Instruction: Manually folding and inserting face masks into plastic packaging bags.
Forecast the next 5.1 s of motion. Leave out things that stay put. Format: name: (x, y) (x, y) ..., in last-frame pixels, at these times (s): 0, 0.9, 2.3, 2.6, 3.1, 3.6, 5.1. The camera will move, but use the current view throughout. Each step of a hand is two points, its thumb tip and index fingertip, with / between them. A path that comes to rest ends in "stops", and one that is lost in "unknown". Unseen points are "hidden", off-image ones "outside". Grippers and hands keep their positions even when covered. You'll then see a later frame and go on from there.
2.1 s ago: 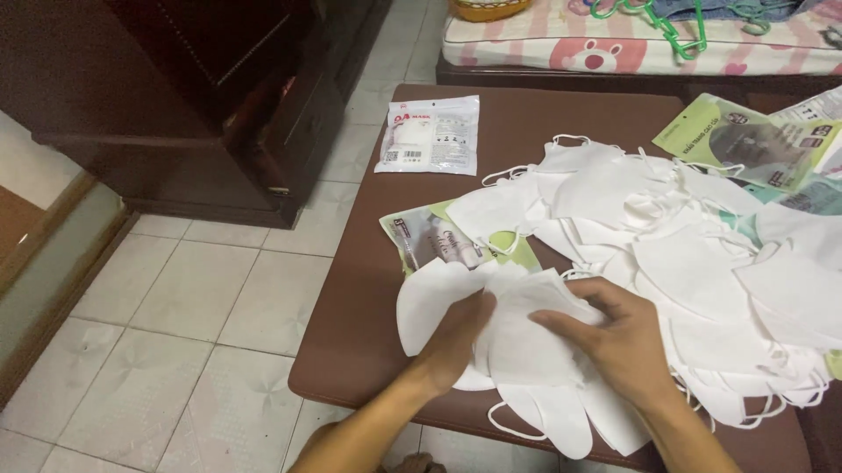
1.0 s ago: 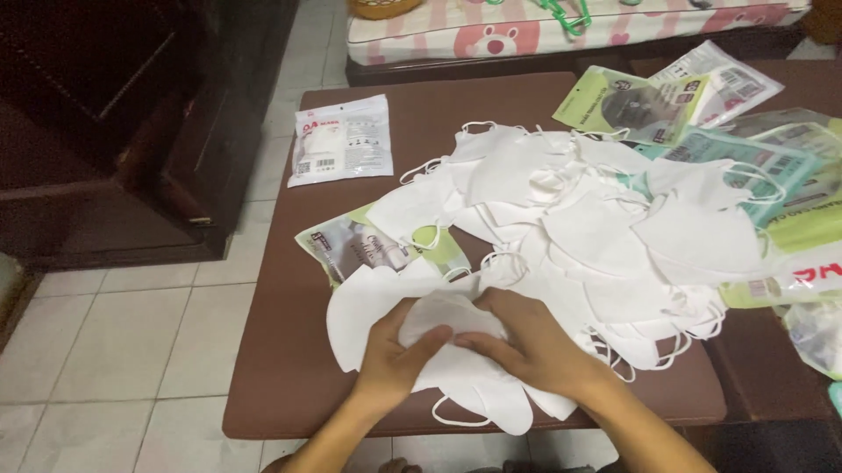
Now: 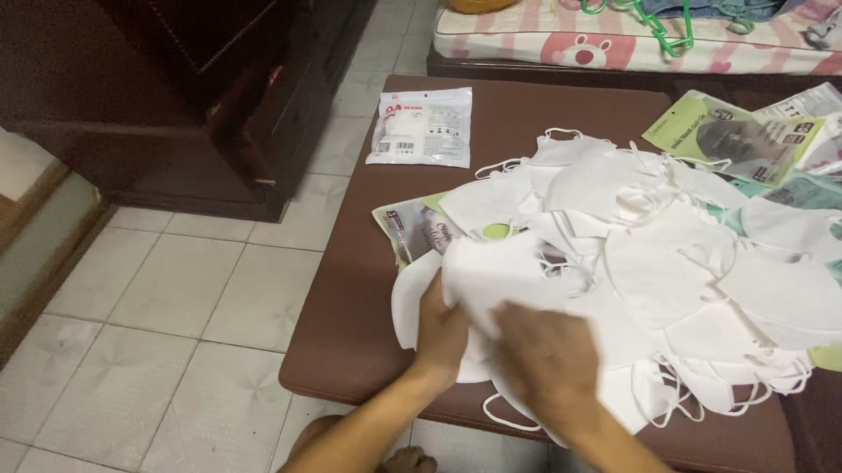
stack of white face masks: (489, 286) (455, 286) (462, 286) (462, 302) (493, 301) (469, 287) (478, 300)
white face mask: (783, 294) (800, 290) (610, 252) (480, 295) hidden hidden hidden
white face mask: (654, 272) (654, 272) (654, 272) (654, 272) (654, 272) (665, 268) (481, 302)
left hand: (471, 286)/(472, 261) (446, 282)/(434, 262) (450, 284)/(445, 261) (453, 295)/(450, 265) (483, 297)/(481, 269) (451, 285)/(452, 258) (443, 275)/(458, 273)
right hand: (513, 337)/(513, 309) (783, 343)/(790, 274) (666, 231)/(668, 221) (516, 341)/(508, 321) (514, 372)/(497, 337) (680, 276)/(680, 232) (515, 284)/(509, 265)

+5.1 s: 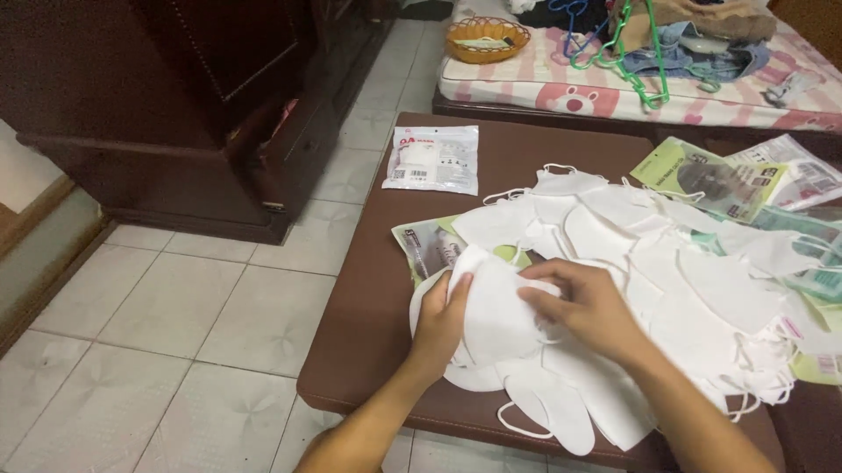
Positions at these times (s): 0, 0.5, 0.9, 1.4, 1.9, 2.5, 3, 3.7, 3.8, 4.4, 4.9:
white face mask: (730, 289) (731, 290) (732, 291) (749, 274) (671, 255) (714, 256) (693, 265) (735, 259) (750, 266) (506, 306) hidden
left hand: (468, 284)/(479, 284) (482, 302)/(476, 276) (482, 295)/(481, 280) stops
right hand: (531, 296)/(525, 279) (714, 296)/(710, 243) (743, 298)/(785, 261) (771, 276)/(803, 239) (675, 268)/(722, 226) (750, 255)/(765, 251) (727, 264)/(735, 257) (777, 265)/(785, 254) (802, 262)/(815, 259) (538, 301)/(538, 303) (602, 235)/(615, 218)

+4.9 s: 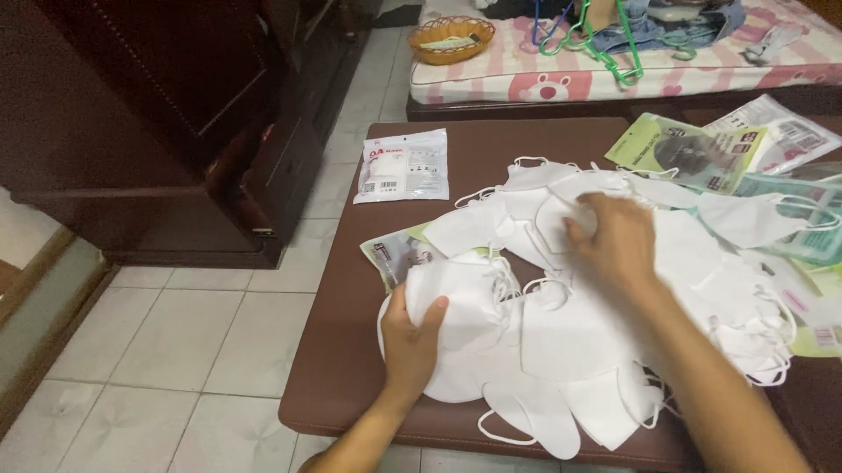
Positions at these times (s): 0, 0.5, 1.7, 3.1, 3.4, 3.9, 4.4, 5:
stack of white face masks: (457, 305) (471, 323) (497, 330) (497, 363) (475, 350) (487, 358) (504, 366) (500, 373)
left hand: (440, 306)/(431, 287) (463, 345)/(474, 305) (471, 344)/(495, 287) (491, 348)/(507, 357) (448, 356)/(461, 322) (471, 369)/(494, 356) (493, 382)/(498, 402) (516, 386)/(503, 401)
right hand: (570, 226)/(581, 207) (472, 346)/(469, 258) (510, 344)/(500, 321) (494, 449)/(506, 384) (472, 419)/(484, 371) (517, 392)/(514, 378) (556, 364)/(574, 350) (532, 394)/(524, 384)

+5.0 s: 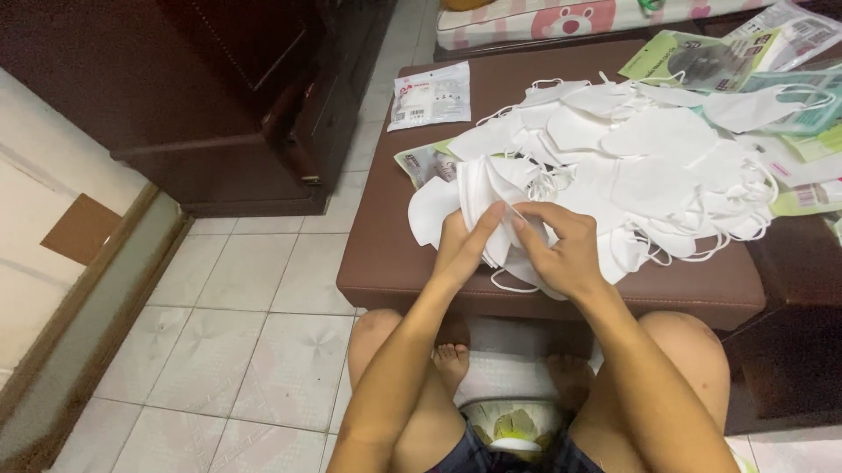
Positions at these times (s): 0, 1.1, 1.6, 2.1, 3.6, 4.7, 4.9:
left hand: (501, 203)/(496, 229) (472, 199)/(478, 207) (470, 198)/(481, 209) (493, 202)/(491, 226) (501, 208)/(498, 223) (504, 210)/(499, 227) (478, 198)/(480, 202)
right hand: (517, 219)/(511, 212) (495, 238)/(509, 207) (532, 214)/(524, 205) (490, 242)/(504, 212) (495, 239)/(502, 218) (507, 237)/(516, 220) (514, 232)/(517, 215)

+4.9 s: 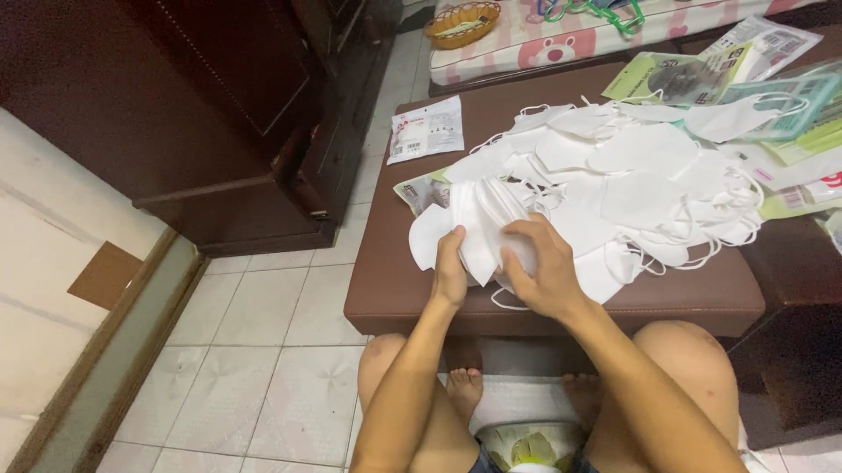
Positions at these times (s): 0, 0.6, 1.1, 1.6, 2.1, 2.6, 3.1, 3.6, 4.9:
stack of white face masks: (487, 226) (490, 227) (490, 227) (490, 226) (492, 227) (496, 226) (635, 158) (524, 248) (550, 290)
left hand: (470, 219)/(474, 223) (482, 223)/(491, 242) (485, 226)/(487, 237) (483, 219)/(490, 242) (472, 224)/(479, 240) (493, 228)/(497, 243) (481, 230)/(441, 208) (509, 239)/(497, 213) (528, 275)/(529, 267)
right hand: (506, 249)/(507, 233) (491, 261)/(499, 230) (502, 255)/(501, 225) (499, 259)/(499, 226) (502, 253)/(503, 223) (494, 260)/(505, 221) (628, 196)/(696, 158) (533, 239)/(544, 192) (562, 300)/(553, 283)

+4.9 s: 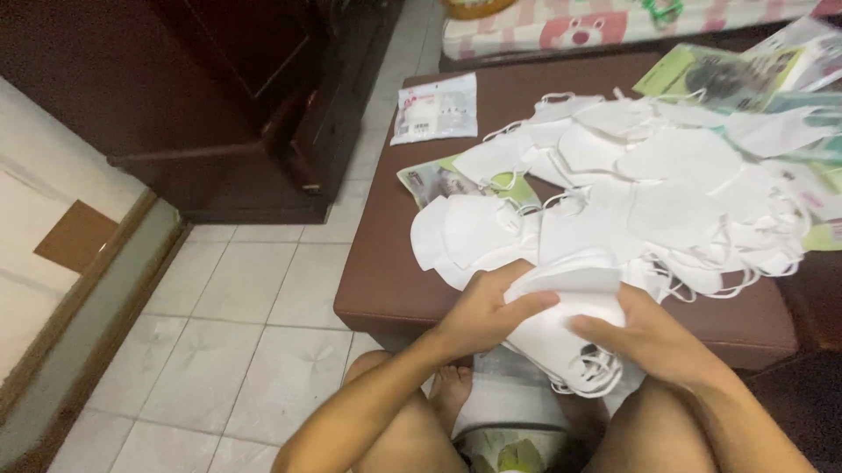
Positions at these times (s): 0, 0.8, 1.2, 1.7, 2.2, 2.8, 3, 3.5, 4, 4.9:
stack of white face masks: (566, 315) hidden hidden (548, 363) (494, 365) (476, 258) (488, 248) (507, 249) (537, 239) (553, 217)
green plastic mask bag: hidden (435, 150) (381, 126) (449, 307) (443, 324) (460, 159) (465, 149) (482, 131) (563, 155) (471, 155)
white face mask: (487, 160) (476, 134) (479, 172) (479, 172) (479, 172) hidden hidden hidden hidden hidden
left hand: (545, 301)/(545, 290) (390, 140)/(383, 118) (324, 124)/(287, 96) (384, 363)/(402, 360) (374, 366)/(407, 343) (468, 218)/(472, 210) (456, 202)/(460, 198) (475, 210)/(476, 209) (490, 228)/(485, 235) (484, 206)/(484, 200)

